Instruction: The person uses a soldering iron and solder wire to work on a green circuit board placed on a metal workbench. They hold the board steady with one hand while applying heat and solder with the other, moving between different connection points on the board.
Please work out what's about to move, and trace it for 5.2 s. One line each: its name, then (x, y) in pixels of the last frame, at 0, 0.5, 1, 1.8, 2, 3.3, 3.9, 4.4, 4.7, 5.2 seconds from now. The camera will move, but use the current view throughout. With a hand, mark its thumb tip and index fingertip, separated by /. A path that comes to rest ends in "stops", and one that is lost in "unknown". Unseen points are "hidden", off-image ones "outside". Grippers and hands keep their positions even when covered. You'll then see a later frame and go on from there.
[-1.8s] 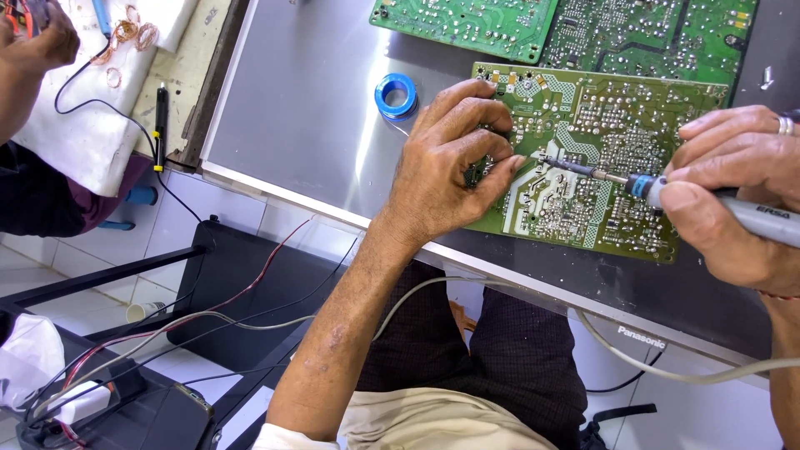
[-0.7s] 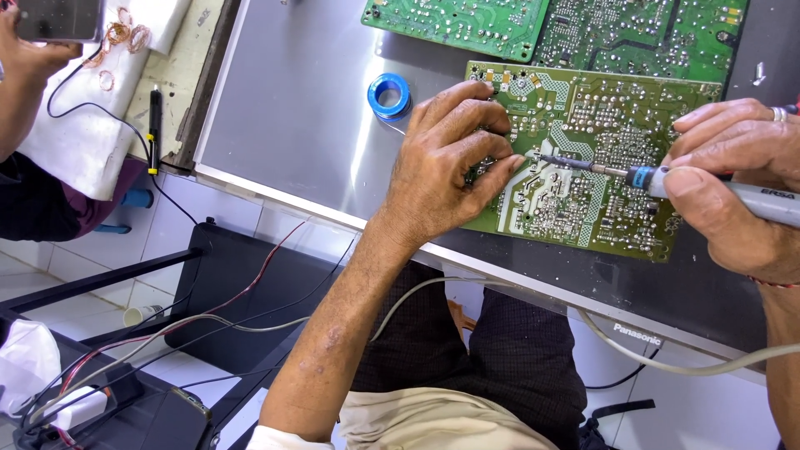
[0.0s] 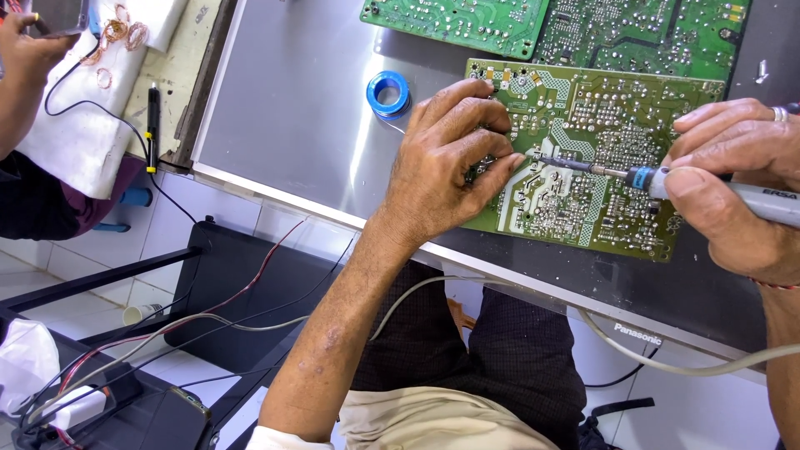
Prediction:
solder wire: (525, 155) (526, 155) (526, 154) (526, 156) (527, 156) (516, 163) stops
left hand: (524, 160)/(506, 153) (527, 161)/(509, 151) (527, 159)/(510, 150) (529, 160)/(511, 152) (529, 160)/(512, 152) (505, 166)/(499, 168) (509, 165)/(499, 169) stops

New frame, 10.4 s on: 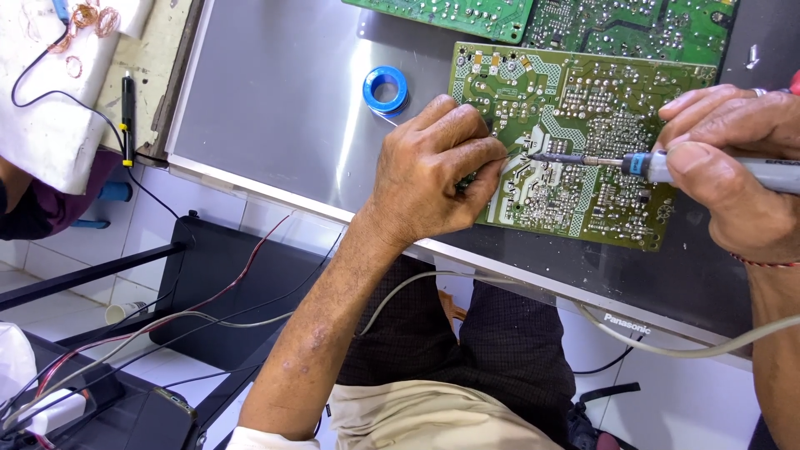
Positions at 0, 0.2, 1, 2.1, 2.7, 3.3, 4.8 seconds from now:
solder wire: (511, 156) (511, 156) (511, 155) (513, 155) (513, 154) (497, 166) (502, 175)
left hand: (498, 152)/(499, 156) (497, 152)/(499, 157) (495, 153)/(500, 156) (501, 152)/(502, 157) (500, 151)/(502, 155) (481, 172)/(484, 169) (487, 172)/(491, 178)
right hand: (675, 149)/(682, 156) (673, 148)/(682, 156) (679, 145)/(688, 149) (677, 146)/(682, 157) (679, 147)/(686, 151) (684, 152)/(680, 161) (667, 153)/(667, 166)

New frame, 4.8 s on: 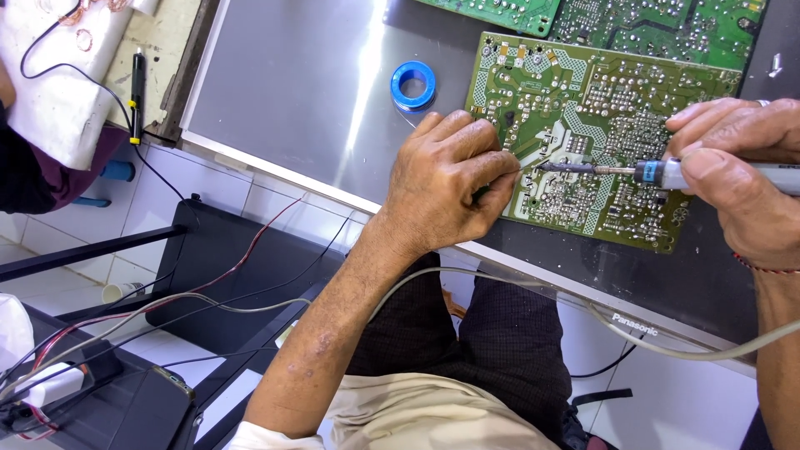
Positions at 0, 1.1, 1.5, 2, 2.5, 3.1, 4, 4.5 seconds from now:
grey soldering iron: (675, 175) (673, 176) (672, 176) (671, 176) (720, 139) (731, 117) (693, 128) (684, 135)
solder wire: (522, 169) (522, 169) (521, 168) (519, 166) (504, 95) (536, 96) (520, 94) (523, 98)
left hand: (507, 165)/(510, 172) (506, 167)/(510, 169) (507, 166)/(509, 170) (507, 163)/(506, 166) (490, 107)/(487, 104) (526, 105)/(525, 92) (509, 104)/(511, 103) (511, 103)/(511, 105)
right hand: (688, 156)/(685, 169) (685, 157)/(685, 167) (687, 160)/(685, 170) (687, 157)/(694, 160) (769, 128)/(753, 151) (780, 103)/(764, 122) (722, 113)/(735, 109) (696, 121)/(699, 126)

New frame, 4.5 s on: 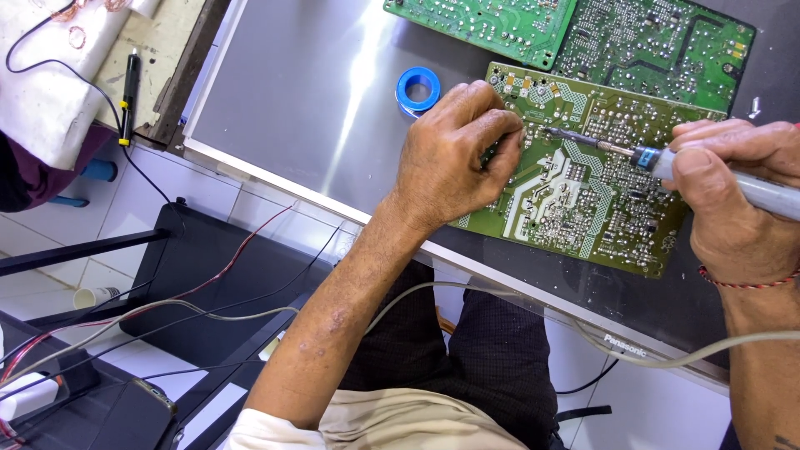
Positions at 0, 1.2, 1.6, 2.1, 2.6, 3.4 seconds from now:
grey soldering iron: (672, 166) (672, 191) (674, 192) (674, 193) (673, 213) (671, 217)
right hand: (684, 153)/(686, 158) (661, 175)/(682, 172) (665, 174)/(684, 175) (665, 170)/(681, 177) (644, 183)/(662, 187) (633, 186)/(657, 188)

